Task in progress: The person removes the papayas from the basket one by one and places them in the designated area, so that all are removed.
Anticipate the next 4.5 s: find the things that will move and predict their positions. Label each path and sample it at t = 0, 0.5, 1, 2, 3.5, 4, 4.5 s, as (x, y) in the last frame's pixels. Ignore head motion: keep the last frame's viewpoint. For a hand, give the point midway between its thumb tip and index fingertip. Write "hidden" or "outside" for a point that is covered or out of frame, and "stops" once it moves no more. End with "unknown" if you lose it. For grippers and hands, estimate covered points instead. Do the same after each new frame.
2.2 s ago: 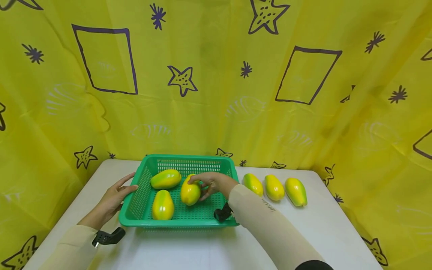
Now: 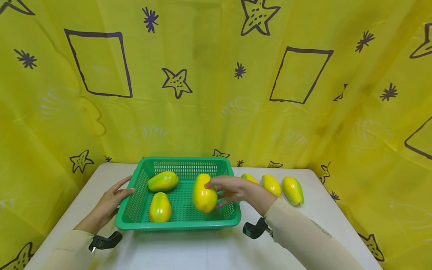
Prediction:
yellow-green papaya: (205, 194) (215, 198) (225, 201) (254, 210) (263, 225) stops
right hand: (208, 187) (219, 192) (230, 193) (260, 201) (269, 217) (268, 216) (266, 216)

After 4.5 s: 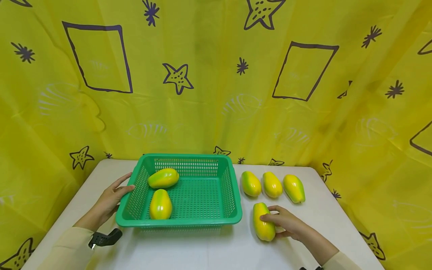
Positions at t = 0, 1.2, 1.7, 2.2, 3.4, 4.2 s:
right hand: (267, 214) (271, 213) (273, 207) (260, 188) (179, 184) (165, 192)

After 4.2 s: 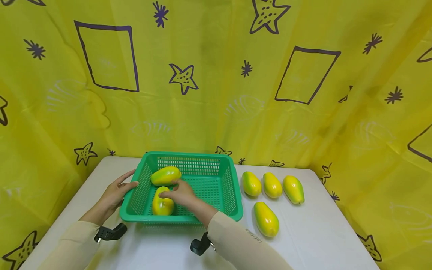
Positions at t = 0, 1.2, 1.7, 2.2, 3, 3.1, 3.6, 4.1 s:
yellow-green papaya: (163, 202) (162, 202) (163, 202) (164, 202) (164, 202) (164, 202) (165, 201) (174, 198)
right hand: (168, 189) (166, 197) (166, 199) (166, 199) (168, 199) (168, 199) (170, 197) (178, 194)

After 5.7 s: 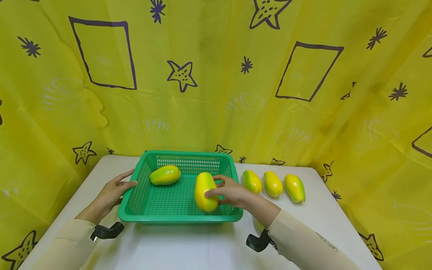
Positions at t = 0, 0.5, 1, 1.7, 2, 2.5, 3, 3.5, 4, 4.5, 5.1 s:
yellow-green papaya: (206, 192) (216, 192) (230, 192) (254, 191) (264, 193) (279, 201) (290, 206) (291, 213) (290, 216) stops
right hand: (211, 188) (221, 187) (236, 187) (261, 187) (271, 190) (286, 197) (297, 202) (299, 208) (296, 211) stops

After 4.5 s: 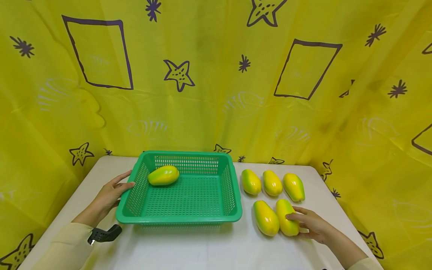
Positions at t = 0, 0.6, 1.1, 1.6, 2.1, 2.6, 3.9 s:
right hand: (293, 212) (293, 211) (293, 198) (266, 174) (227, 161) (194, 151) (171, 165)

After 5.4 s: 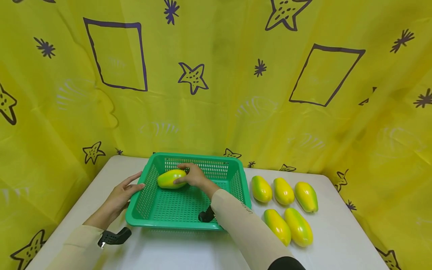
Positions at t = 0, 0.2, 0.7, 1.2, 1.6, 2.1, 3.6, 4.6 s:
yellow-green papaya: (172, 179) (172, 179) (172, 180) (172, 179) (172, 180) (173, 179) (207, 184) (242, 187)
right hand: (177, 175) (177, 176) (176, 176) (176, 177) (176, 177) (178, 175) (212, 181) (248, 184)

